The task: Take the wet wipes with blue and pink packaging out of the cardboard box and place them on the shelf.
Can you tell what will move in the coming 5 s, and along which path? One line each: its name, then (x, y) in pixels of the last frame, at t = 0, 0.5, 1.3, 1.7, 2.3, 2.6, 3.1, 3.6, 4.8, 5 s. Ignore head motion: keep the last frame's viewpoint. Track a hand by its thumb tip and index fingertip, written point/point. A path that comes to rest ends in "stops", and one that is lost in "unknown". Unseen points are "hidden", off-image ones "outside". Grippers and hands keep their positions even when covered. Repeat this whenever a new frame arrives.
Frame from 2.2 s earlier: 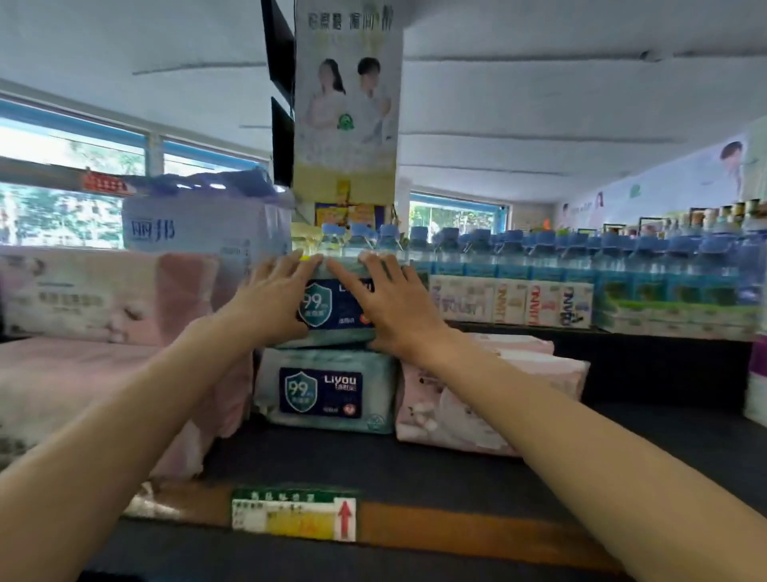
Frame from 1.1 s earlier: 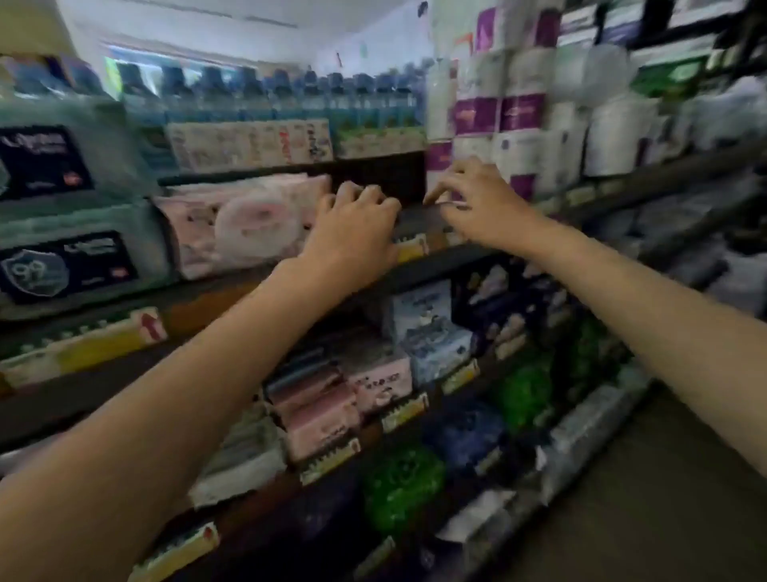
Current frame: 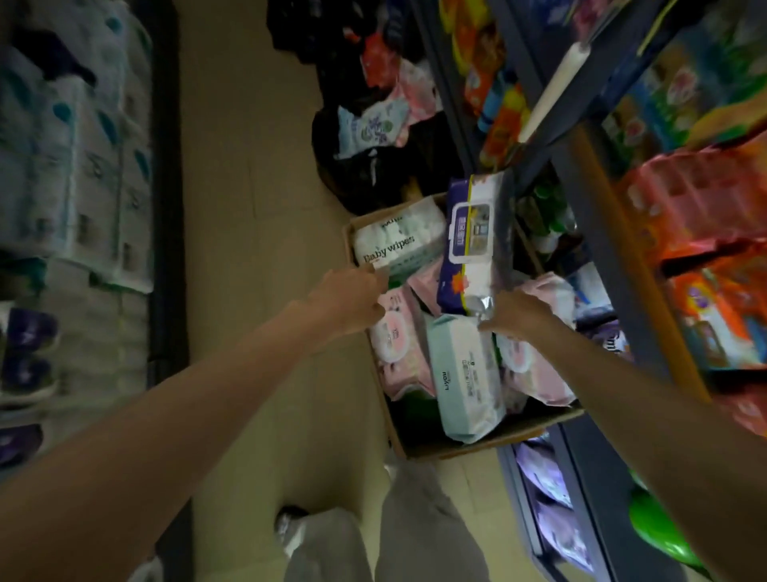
mint green wet wipes pack with round lid: (465, 377) (465, 377) (466, 385) (465, 383) (288, 326) hidden hidden hidden hidden hidden
left hand: (376, 298)/(381, 281) (397, 343)/(398, 321) (379, 356)/(375, 332) (387, 359)/(380, 330) (285, 409)/(262, 265) unknown
right hand: (478, 330)/(495, 314) (476, 364)/(478, 365) (446, 317)/(436, 315) (456, 323)/(450, 321) (250, 295)/(267, 271) unknown

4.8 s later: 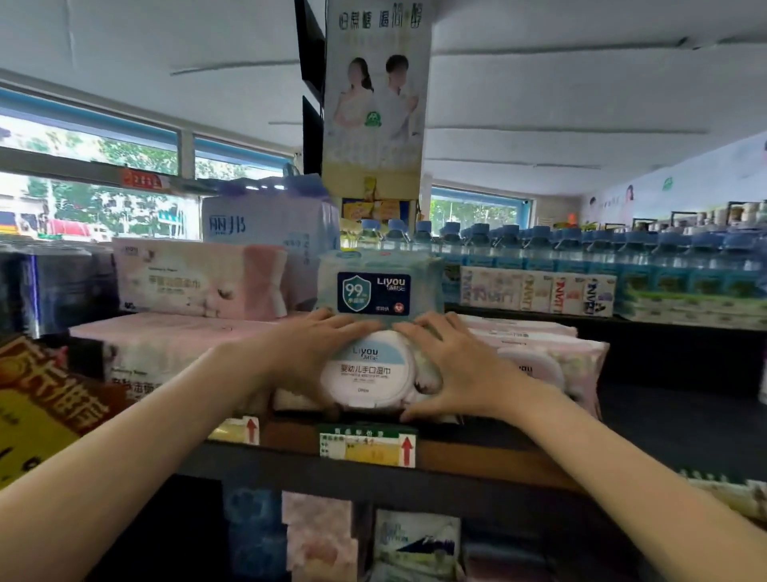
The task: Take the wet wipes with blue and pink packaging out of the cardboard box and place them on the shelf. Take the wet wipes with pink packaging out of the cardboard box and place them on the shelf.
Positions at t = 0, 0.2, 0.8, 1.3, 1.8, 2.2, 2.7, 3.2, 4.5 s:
mint green wet wipes pack with round lid: (366, 370) (359, 385) hidden hidden hidden hidden hidden hidden (402, 380)
left hand: (340, 410)/(386, 315) (337, 404)/(388, 338) unknown
right hand: (394, 413)/(387, 320) (406, 397)/(399, 336) unknown

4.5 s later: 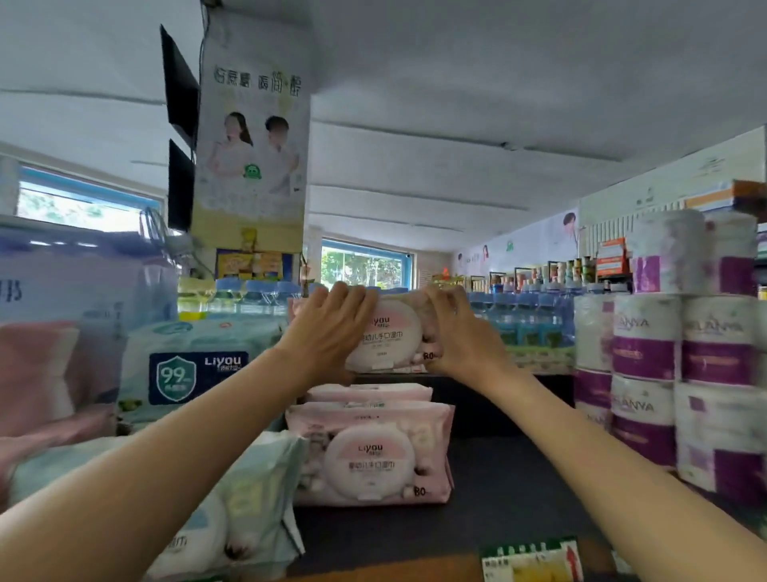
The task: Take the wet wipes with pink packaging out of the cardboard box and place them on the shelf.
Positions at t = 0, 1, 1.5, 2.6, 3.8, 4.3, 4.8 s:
pink wet wipes pack: (378, 332) (388, 363) hidden hidden hidden (423, 401) (423, 401)
pink wet wipes pack: hidden hidden hidden hidden hidden outside (476, 306)
left hand: (352, 384)/(362, 295) (386, 366)/(396, 327) unknown
right hand: (422, 361)/(422, 288) (454, 393)/(448, 338) unknown

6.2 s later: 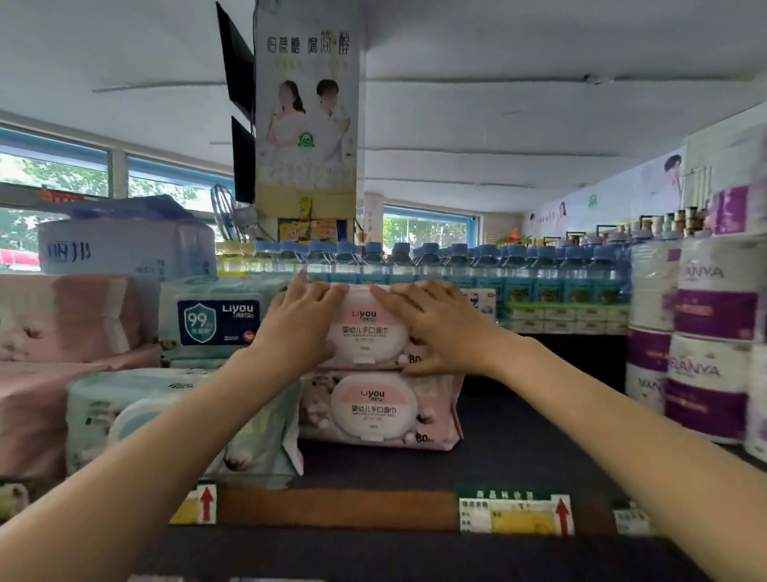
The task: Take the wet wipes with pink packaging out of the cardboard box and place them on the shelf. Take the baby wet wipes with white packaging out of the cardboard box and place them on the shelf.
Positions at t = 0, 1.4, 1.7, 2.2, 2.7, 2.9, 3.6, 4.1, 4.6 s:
white baby wipes pack: hidden hidden hidden hidden hidden hidden outside (583, 358) (579, 361)

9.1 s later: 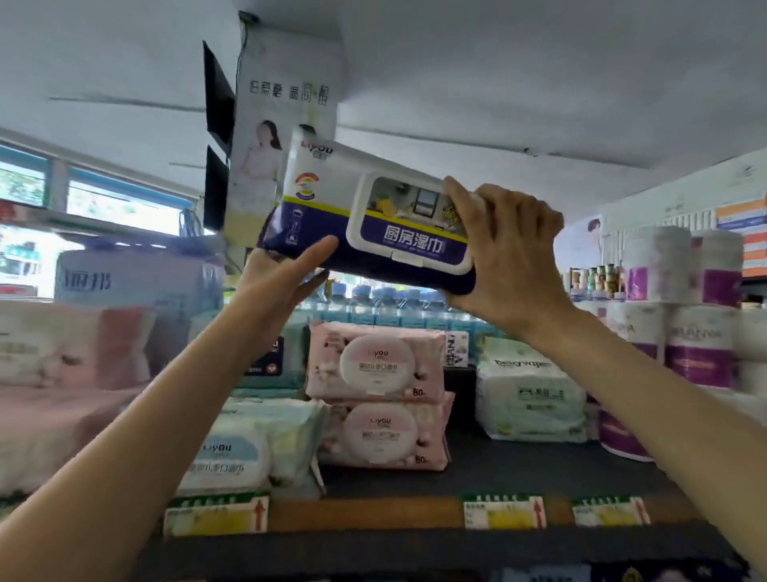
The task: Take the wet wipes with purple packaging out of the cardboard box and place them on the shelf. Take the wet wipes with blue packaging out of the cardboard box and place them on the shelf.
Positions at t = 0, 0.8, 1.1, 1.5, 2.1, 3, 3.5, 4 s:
purple and silver kitchen wipes pack: (378, 218) (300, 281) (295, 284) (290, 285) hidden hidden hidden hidden
left hand: (335, 241)/(324, 228) (263, 311)/(249, 293) (278, 281)/(262, 231) (419, 308)/(417, 283) unknown
right hand: (433, 281)/(456, 185) (333, 323)/(324, 258) (348, 313)/(328, 260) (443, 319)/(440, 307) unknown

